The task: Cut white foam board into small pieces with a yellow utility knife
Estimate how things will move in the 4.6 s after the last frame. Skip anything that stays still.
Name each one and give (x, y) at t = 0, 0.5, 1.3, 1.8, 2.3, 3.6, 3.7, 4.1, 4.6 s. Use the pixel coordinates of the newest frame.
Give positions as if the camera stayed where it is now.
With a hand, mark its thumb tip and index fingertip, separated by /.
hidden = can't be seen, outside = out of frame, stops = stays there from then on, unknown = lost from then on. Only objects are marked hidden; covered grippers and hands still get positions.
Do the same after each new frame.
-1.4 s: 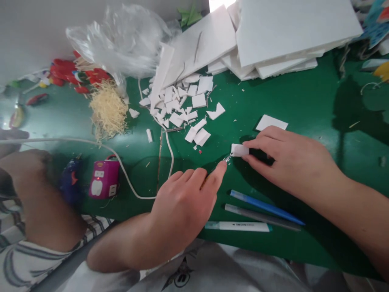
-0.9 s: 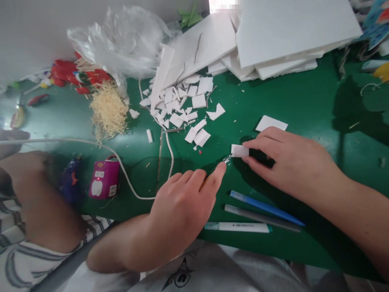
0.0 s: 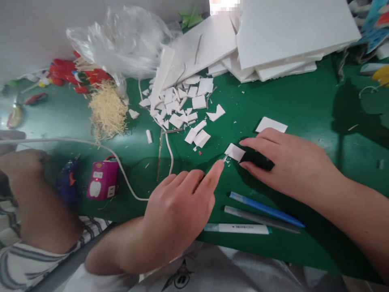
yellow utility knife: (205, 178) (207, 179) (210, 184) (214, 186) (216, 187) (210, 191) stops
left hand: (205, 181)/(221, 163) (206, 183)/(222, 166) (215, 185)/(228, 166) (211, 187)/(228, 167) (212, 189)/(229, 169) (204, 197)/(223, 175) stops
right hand: (247, 156)/(240, 146) (243, 157)/(235, 142) (243, 157)/(239, 153) stops

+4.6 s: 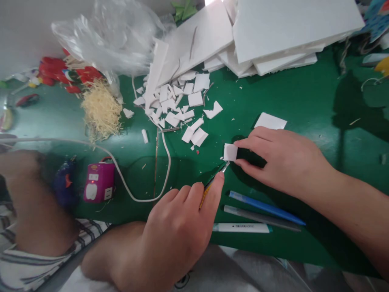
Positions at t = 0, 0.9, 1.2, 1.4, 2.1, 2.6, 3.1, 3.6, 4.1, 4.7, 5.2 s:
yellow utility knife: (207, 191) (209, 186) (211, 183) (211, 183) (210, 187) (208, 189) (207, 190) (206, 191) (205, 192) (201, 183) (203, 174)
left hand: (202, 198)/(221, 175) (213, 186)/(225, 170) (214, 183)/(227, 166) (214, 184)/(228, 167) (208, 190)/(225, 170) (200, 196)/(222, 173) (202, 196)/(221, 175) (200, 198)/(220, 175) (198, 198)/(219, 177) (201, 189)/(215, 168) (205, 180)/(219, 161)
right hand: (240, 154)/(236, 151) (242, 154)/(235, 150) (242, 154)/(235, 151) (242, 153)/(233, 150) (241, 153)/(234, 149) (241, 153)/(235, 150) (241, 153)/(234, 149) (241, 153)/(234, 149) (241, 154)/(234, 150) (235, 158)/(236, 141) (243, 152)/(238, 151)

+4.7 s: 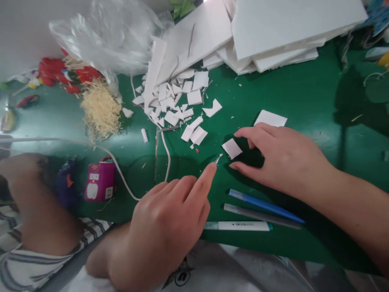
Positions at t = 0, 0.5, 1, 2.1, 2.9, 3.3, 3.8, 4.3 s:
yellow utility knife: (200, 182) (202, 172) (207, 171) (208, 170) (209, 174) (207, 177) (201, 181) (206, 169)
left hand: (200, 188)/(214, 167) (204, 179)/(218, 159) (207, 176)/(221, 158) (209, 175)/(222, 157) (208, 179)/(222, 158) (202, 181)/(219, 162) (193, 188)/(214, 168) (207, 175)/(220, 157)
right hand: (235, 157)/(235, 140) (243, 150)/(238, 149) (239, 149)/(239, 150) (238, 150)/(235, 145) (234, 149)/(235, 151) (233, 150)/(237, 151) (238, 149)/(239, 152) (239, 149)/(238, 151)

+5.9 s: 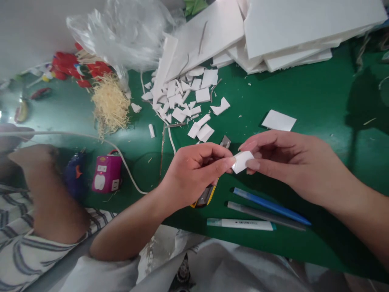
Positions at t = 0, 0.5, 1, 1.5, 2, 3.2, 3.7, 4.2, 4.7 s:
yellow utility knife: (210, 180) (210, 180) (210, 180) (210, 180) (210, 180) (210, 180) (210, 180) (210, 180) (215, 165)
small white foam piece: (243, 161) (242, 162) (242, 162) (242, 161) (243, 160) (245, 159) (262, 149) (257, 155) (250, 150)
tiny white foam scrap: hidden hidden (234, 165) (232, 164) (234, 162) (236, 163) (219, 147) hidden hidden
left hand: (235, 161)/(235, 168) (233, 161)/(234, 168) (237, 161)/(237, 156) (234, 161)/(236, 149) (236, 161)/(235, 149) (231, 163)/(233, 168) (217, 148)/(219, 152) (179, 118)/(178, 102) (212, 175)/(211, 171)
right hand: (244, 163)/(244, 156) (241, 164)/(242, 157) (243, 162)/(243, 156) (241, 162)/(237, 146) (242, 163)/(237, 144) (235, 166)/(244, 167) (250, 153)/(262, 157) (252, 158)/(257, 159) (252, 151)/(244, 144)

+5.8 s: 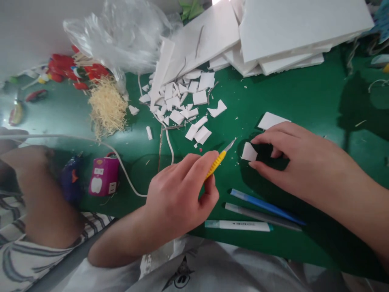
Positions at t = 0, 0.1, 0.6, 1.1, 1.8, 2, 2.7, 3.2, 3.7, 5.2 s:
yellow utility knife: (215, 166) (219, 167) (224, 170) (226, 173) (227, 180) (228, 180) (230, 174) (228, 178) (222, 181) (229, 173)
left hand: (208, 173)/(218, 154) (210, 176)/(222, 158) (222, 182)/(237, 163) (226, 180)/(240, 164) (221, 185)/(242, 163) (222, 186)/(244, 164) (226, 180)/(244, 159) (218, 188)/(241, 163) (210, 192)/(234, 168) (230, 180)/(244, 160)
right hand: (256, 158)/(251, 147) (257, 156)/(256, 150) (255, 152)/(251, 150) (254, 152)/(245, 145) (255, 152)/(240, 141) stops

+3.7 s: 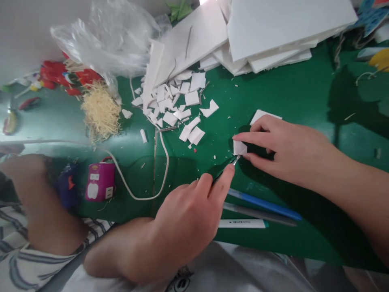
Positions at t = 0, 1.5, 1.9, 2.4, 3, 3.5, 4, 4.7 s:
yellow utility knife: (215, 181) (221, 173) (222, 173) (221, 175) (215, 181) (213, 172) (205, 196) (205, 196)
small white foam piece: (239, 148) (240, 147) (240, 148) (240, 148) (242, 146) (243, 143) (232, 151) (235, 157)
left hand: (205, 193)/(228, 167) (223, 180)/(237, 159) (223, 182)/(237, 158) (218, 183)/(234, 159) (206, 192)/(228, 167) (219, 184)/(224, 170) (228, 158)/(225, 160) (235, 168)/(229, 166)
right hand: (248, 149)/(233, 142) (248, 149)/(234, 142) (249, 149)/(235, 142) (248, 149)/(234, 143) (249, 147)/(235, 141) (245, 151)/(238, 133) (243, 156)/(230, 143) (244, 146)/(234, 151)

